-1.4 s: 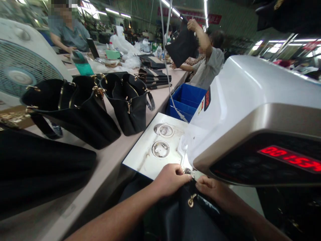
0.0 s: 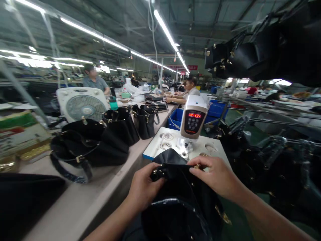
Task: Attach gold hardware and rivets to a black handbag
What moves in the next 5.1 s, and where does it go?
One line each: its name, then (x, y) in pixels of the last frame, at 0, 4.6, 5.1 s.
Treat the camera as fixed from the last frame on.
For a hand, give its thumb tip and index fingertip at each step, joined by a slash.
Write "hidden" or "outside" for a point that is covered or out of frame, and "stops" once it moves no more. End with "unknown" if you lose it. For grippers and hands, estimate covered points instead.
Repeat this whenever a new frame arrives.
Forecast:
black handbag with gold clasps: (176, 199) (104, 115) (104, 115)
left hand: (163, 177)/(165, 173) outside unknown
right hand: (192, 168)/(187, 167) (17, 202)/(0, 179) outside

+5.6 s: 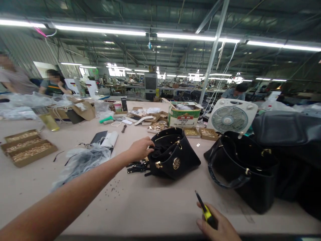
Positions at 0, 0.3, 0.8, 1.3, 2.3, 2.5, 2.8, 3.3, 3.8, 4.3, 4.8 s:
black handbag with round gold emblem: (173, 155) (175, 159) (176, 162) (175, 162) (186, 170) (185, 171) (186, 170) (186, 170) (185, 175) (182, 183) (177, 187)
yellow-handled pliers: (205, 207) (203, 206) (201, 208) (202, 210) (217, 211) (226, 209) (226, 207) (234, 217) outside (257, 215) (244, 213)
left hand: (153, 150)/(154, 148) (162, 161)/(161, 160) (166, 169)/(166, 166) (157, 167)/(160, 163) (189, 188)/(187, 191) (196, 195)/(193, 197) (197, 196)/(200, 194) (202, 193)/(208, 194) (217, 188)/(216, 184) (218, 203)/(220, 197) (212, 211)/(216, 206)

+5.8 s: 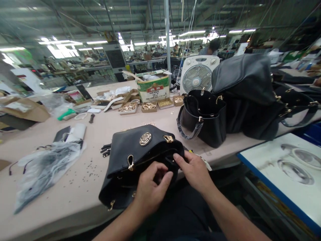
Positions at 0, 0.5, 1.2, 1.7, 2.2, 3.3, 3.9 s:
black handbag with round gold emblem: (139, 161) (137, 166) (140, 159) (141, 155) stops
yellow-handled pliers: (200, 159) (200, 159) hidden hidden (192, 153) (187, 175) (183, 177)
left hand: (171, 172)/(169, 173) (166, 162)/(171, 178) (174, 151)/(176, 157) (175, 149)/(179, 158) (176, 148)/(179, 154) (177, 149)/(180, 155) (177, 150)/(181, 156)
right hand: (176, 154)/(178, 165) (170, 166)/(171, 165) (177, 151)/(172, 149) (179, 152)/(171, 149) (190, 157)/(191, 148) (188, 182)/(183, 185) (192, 173)/(179, 185)

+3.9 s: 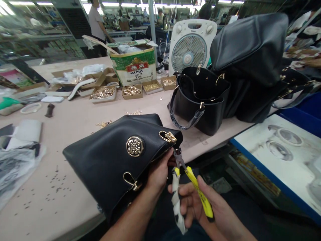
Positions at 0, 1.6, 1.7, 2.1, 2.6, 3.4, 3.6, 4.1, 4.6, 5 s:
black handbag with round gold emblem: (122, 159) (109, 143) (109, 142) stops
yellow-handled pliers: (186, 184) (166, 145) (166, 143) (164, 139) (163, 144) (162, 141) (163, 142) (165, 146) (165, 143) (163, 141)
left hand: (173, 147)/(176, 152) (154, 121)/(160, 126) (155, 121)/(160, 125) (153, 120)/(158, 125) stops
right hand: (196, 178)/(180, 194) (168, 137)/(164, 147) (168, 136)/(163, 145) (167, 133)/(164, 141) (168, 139)/(159, 147) (167, 147)/(157, 145) (170, 147)/(158, 145) (171, 150)/(159, 147) (172, 149)/(159, 146) (171, 143)/(155, 141)

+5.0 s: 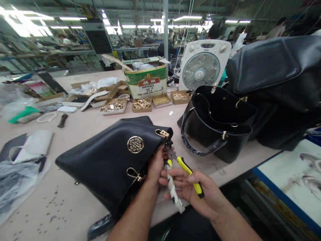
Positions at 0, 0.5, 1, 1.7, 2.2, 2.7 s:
yellow-handled pliers: (180, 177) (180, 175) (179, 174) (178, 173) (183, 180) (193, 166)
right hand: (188, 179)/(169, 173) (189, 174)/(169, 170) (184, 165)/(169, 168) (181, 162)/(173, 171) (187, 169)/(180, 180) (194, 173)/(191, 170)

